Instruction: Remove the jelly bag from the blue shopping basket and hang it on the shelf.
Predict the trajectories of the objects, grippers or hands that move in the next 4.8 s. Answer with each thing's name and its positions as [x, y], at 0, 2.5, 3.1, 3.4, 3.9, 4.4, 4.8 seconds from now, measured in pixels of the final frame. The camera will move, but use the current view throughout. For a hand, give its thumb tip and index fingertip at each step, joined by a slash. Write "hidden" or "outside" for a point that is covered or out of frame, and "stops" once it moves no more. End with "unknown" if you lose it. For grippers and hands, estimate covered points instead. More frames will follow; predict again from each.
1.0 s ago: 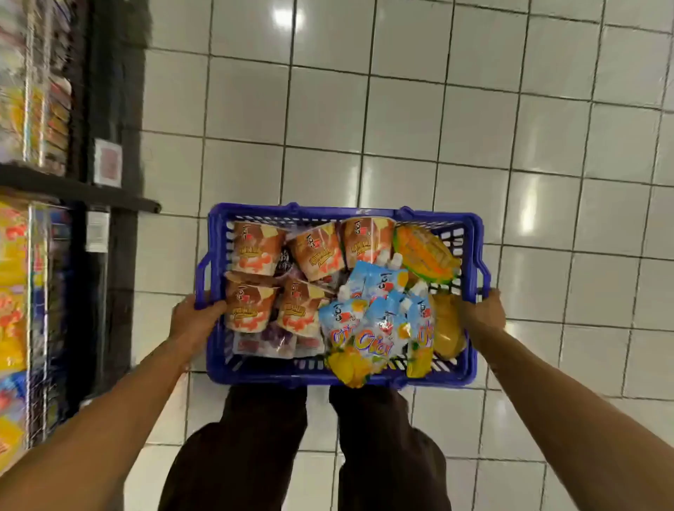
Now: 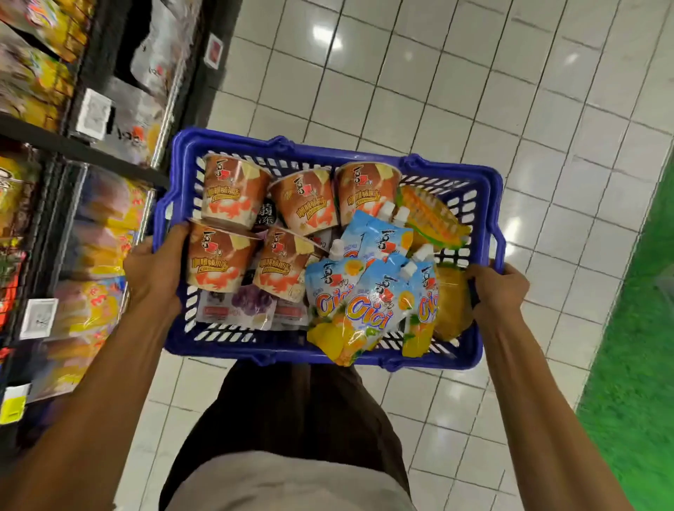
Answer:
blue shopping basket: [329, 251] [273, 121] stops
blue and yellow jelly pouch: [332, 295] [291, 133] [216, 30] outside hidden hidden hidden
blue and yellow jelly pouch: [369, 311] [297, 104] outside outside hidden hidden hidden
left hand: [189, 222]/[185, 240] [288, 131]/[295, 137] [201, 27]/[196, 30] outside unknown
right hand: [464, 276]/[474, 264] [298, 108]/[307, 106] outside outside unknown

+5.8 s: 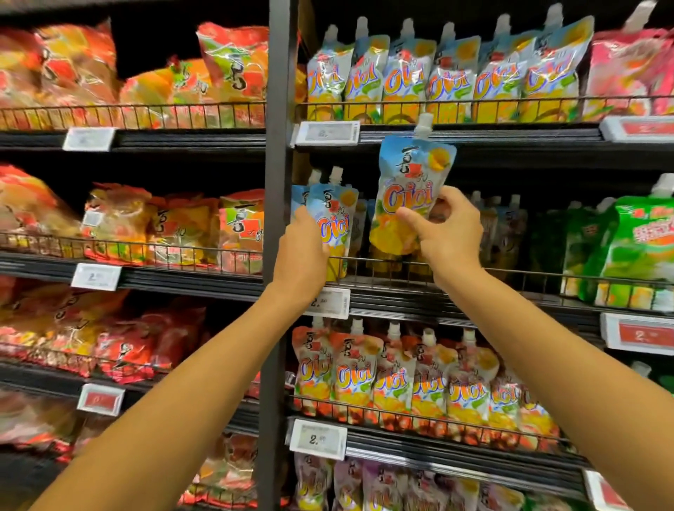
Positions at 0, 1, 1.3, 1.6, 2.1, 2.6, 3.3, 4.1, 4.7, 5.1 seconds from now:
blue and yellow jelly pouch: [336, 227] [320, 224] stops
blue and yellow jelly pouch: [409, 193] [364, 230] stops
blue and yellow jelly pouch: hidden hidden hidden hidden hidden outside outside [363, 475] [378, 201] [420, 204]
blue and yellow jelly pouch: outside outside outside outside outside outside outside outside [524, 325] [533, 335]
left hand: [322, 244]/[309, 218] [335, 263]/[345, 231] [338, 269]/[346, 233] [375, 408]/[385, 398] outside outside outside [355, 509]/[362, 484] [385, 222]/[384, 219] [413, 220]/[401, 217]
right hand: [399, 205]/[418, 192] [376, 222]/[385, 245] [384, 226]/[388, 235] [438, 374]/[422, 361] outside outside outside outside/[496, 505] [520, 336]/[516, 308] [527, 347]/[525, 320]

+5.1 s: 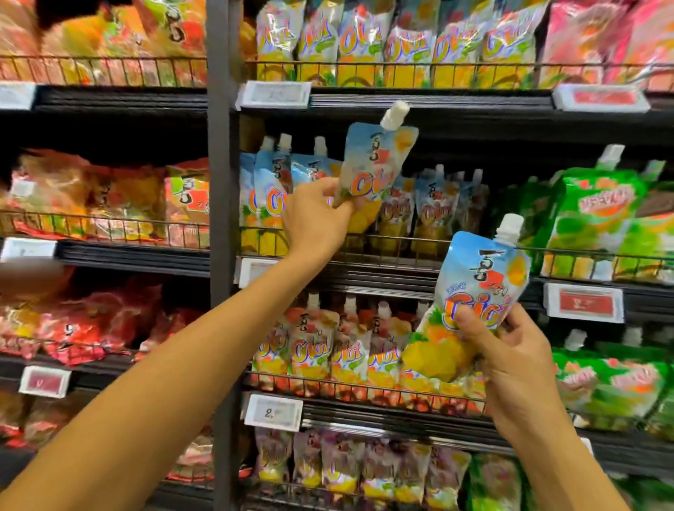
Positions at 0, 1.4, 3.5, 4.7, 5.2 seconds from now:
blue and yellow jelly pouch: [373, 174] [350, 203] hidden hidden [344, 201]
blue and yellow jelly pouch: [471, 303] [463, 172] hidden hidden [378, 173]
blue and yellow jelly pouch: hidden hidden outside outside [347, 410]
blue and yellow jelly pouch: hidden hidden hidden outside [462, 434]
left hand: [365, 191]/[355, 188] [343, 199]/[333, 202] outside outside [364, 419]/[342, 377]
right hand: [464, 315]/[466, 289] [441, 177]/[466, 162] outside outside [456, 446]/[469, 406]

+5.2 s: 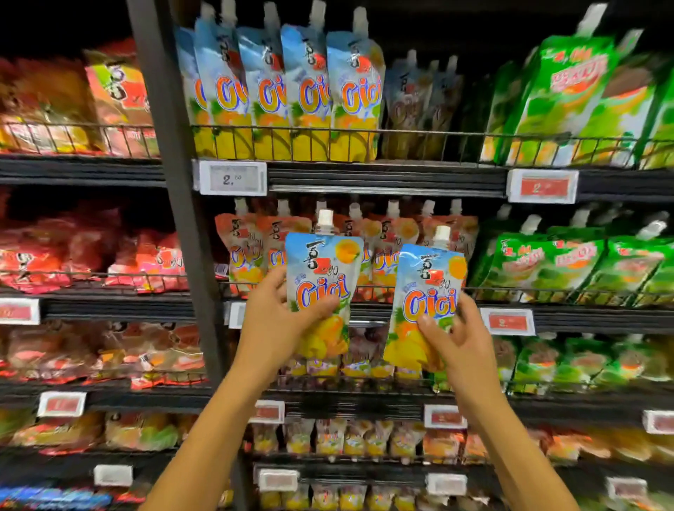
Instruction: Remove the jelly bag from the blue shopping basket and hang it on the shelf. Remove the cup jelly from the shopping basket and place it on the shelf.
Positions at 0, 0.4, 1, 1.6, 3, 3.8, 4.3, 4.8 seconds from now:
blue and yellow jelly pouch: [322, 295] [363, 133] [412, 62] [412, 94] [403, 102] hidden hidden hidden
blue and yellow jelly pouch: [425, 306] [490, 169] [537, 110] [538, 37] [449, 103] hidden hidden hidden
left hand: [338, 302]/[317, 271] [380, 148]/[357, 123] [437, 78]/[388, 61] [405, 108]/[381, 100] [374, 199]/[375, 210] outside outside outside
right hand: [421, 319]/[433, 287] [465, 195]/[487, 173] [513, 136]/[538, 104] [506, 67]/[549, 24] [473, 192]/[453, 175] outside outside outside

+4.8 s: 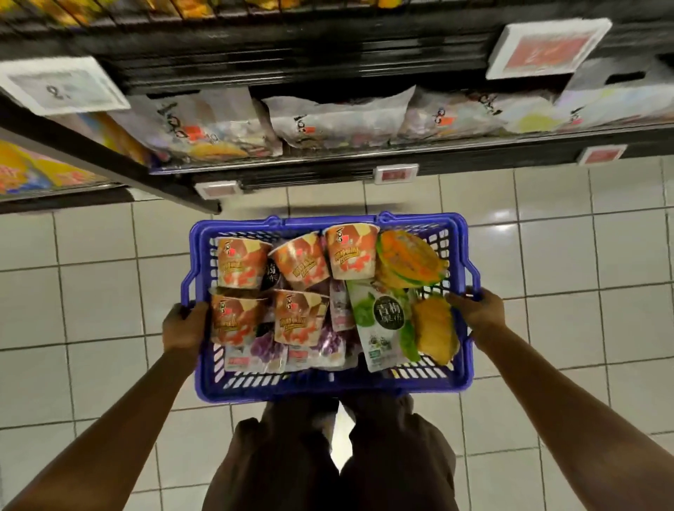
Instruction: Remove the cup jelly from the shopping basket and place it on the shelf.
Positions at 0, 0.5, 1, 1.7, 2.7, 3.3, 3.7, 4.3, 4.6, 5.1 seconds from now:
blue shopping basket: [333, 308] [349, 327] outside hidden hidden hidden hidden outside outside outside
left hand: [202, 304]/[203, 312] [211, 298]/[208, 320] outside/[412, 353] unknown
right hand: [443, 297]/[457, 295] [484, 323]/[498, 322] outside unknown

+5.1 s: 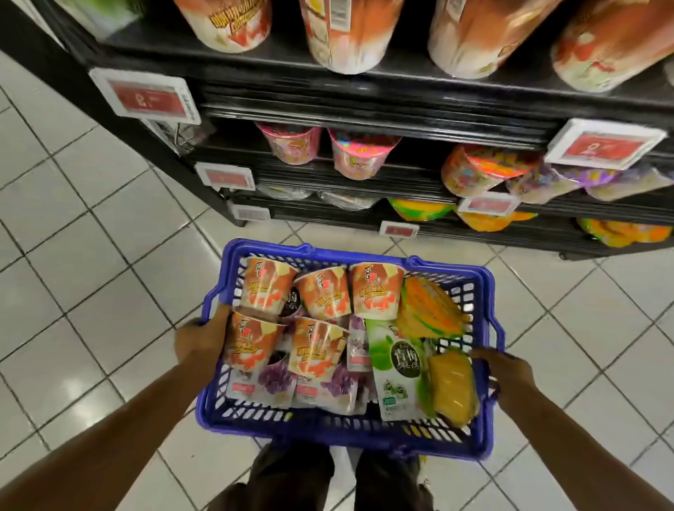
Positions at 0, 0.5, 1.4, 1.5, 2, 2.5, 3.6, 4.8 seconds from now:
orange and brown jelly cup: [252, 340] [252, 340] [275, 347] [277, 345] hidden hidden hidden hidden
orange and brown jelly cup: [317, 349] [317, 349] [336, 355] [347, 353] hidden hidden hidden hidden
left hand: [225, 301]/[221, 326] [235, 324]/[232, 338] [299, 352]/[255, 345] [297, 351]/[265, 344] unknown
right hand: [466, 354]/[476, 357] [474, 362]/[480, 362] [325, 353]/[341, 351] [339, 352]/[359, 345] unknown

